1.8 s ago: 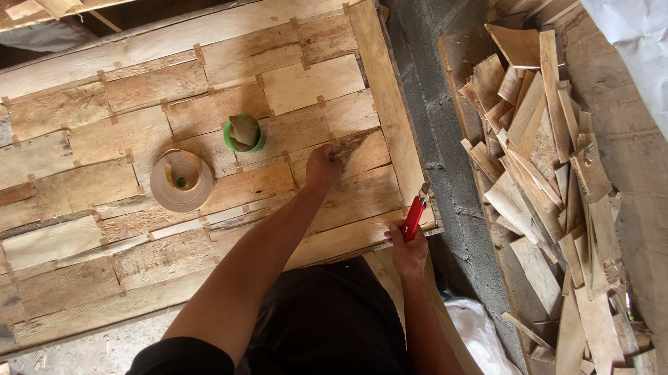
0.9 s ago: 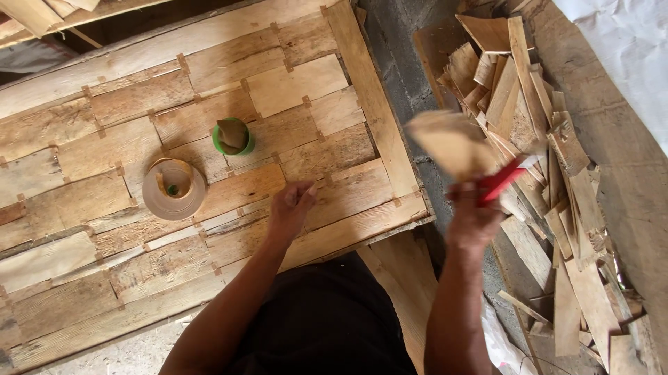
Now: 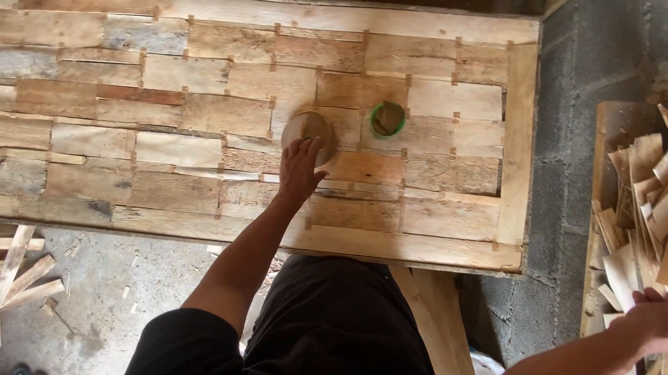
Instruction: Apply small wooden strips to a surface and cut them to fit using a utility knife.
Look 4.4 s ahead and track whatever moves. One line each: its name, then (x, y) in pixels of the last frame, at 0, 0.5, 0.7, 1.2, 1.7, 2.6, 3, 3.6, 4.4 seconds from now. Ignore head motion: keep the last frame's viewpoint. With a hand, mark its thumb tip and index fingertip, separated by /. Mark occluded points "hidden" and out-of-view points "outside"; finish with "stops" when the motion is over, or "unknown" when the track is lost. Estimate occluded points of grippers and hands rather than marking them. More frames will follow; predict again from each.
red utility knife: (660, 302) (625, 309) (549, 292) (401, 237) (299, 147) (281, 112) (280, 114) (280, 118) (322, 116)
roll of brown paper tape: (309, 139) (298, 139) (277, 134) (174, 79) (164, 80) stops
left hand: (326, 172)/(317, 138) (316, 175)/(312, 133) (302, 167)/(294, 123) (216, 106)/(181, 67) (217, 124)/(185, 102) (223, 180)/(202, 153) (223, 179)/(202, 153) (223, 178)/(199, 151) (244, 227)/(206, 193)
right hand: outside/(665, 296) (595, 296)/(602, 298) (517, 286)/(518, 284) (400, 245)/(387, 239) (282, 157)/(288, 152) (267, 119)/(272, 116) (266, 122)/(271, 118) (267, 128)/(273, 123) (307, 125)/(315, 116)

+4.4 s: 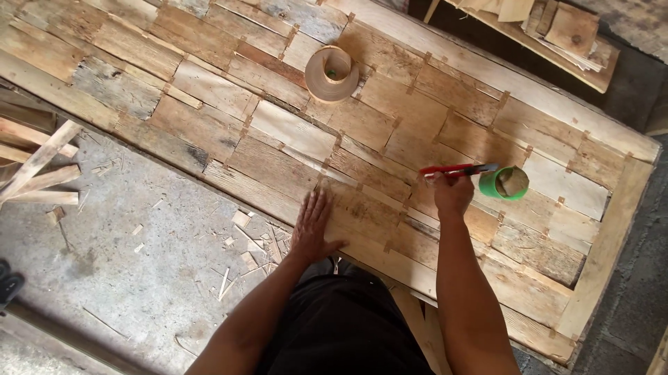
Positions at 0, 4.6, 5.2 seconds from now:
red utility knife: (456, 171) (356, 171) (353, 168)
right hand: (437, 172)/(446, 168) (341, 176)/(349, 175) (337, 174)/(349, 173)

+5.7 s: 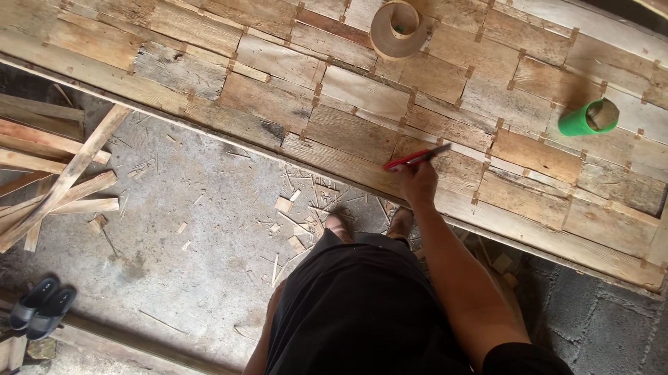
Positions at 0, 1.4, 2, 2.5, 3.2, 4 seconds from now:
red utility knife: (415, 157) (416, 173) (489, 205) (493, 210) (482, 210) (498, 206)
left hand: (294, 293)/(289, 276) (355, 238)/(359, 210) (373, 223)/(392, 199) (369, 224)/(389, 199) (367, 233)/(387, 198) (365, 232)/(384, 198)
right hand: (399, 166)/(410, 165) (397, 183)/(406, 180) (475, 203)/(482, 205) (468, 208)/(475, 210) (466, 212)/(471, 215) (479, 204)/(486, 206)

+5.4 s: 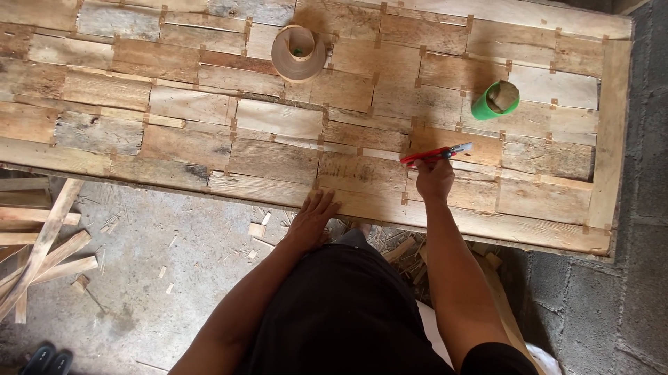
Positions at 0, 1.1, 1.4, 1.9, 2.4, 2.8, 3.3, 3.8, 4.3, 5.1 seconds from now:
red utility knife: (434, 154) (438, 161) (436, 160) (434, 150) (436, 144) (432, 141) (433, 127) (440, 126) (428, 130) (442, 110)
left hand: (329, 237)/(339, 201) (328, 239)/(337, 202) (328, 239)/(338, 203) (332, 240)/(338, 204) (335, 242)/(340, 206) (336, 240)/(340, 205) (339, 238)/(340, 204) stops
right hand: (422, 159)/(430, 158) (420, 169)/(427, 168) (422, 168)/(429, 166) (417, 155)/(427, 152) (425, 150)/(433, 147) (422, 147)/(432, 143) (424, 132)/(434, 130) (419, 134)/(429, 131) (418, 139)/(426, 133) (427, 119)/(437, 114)

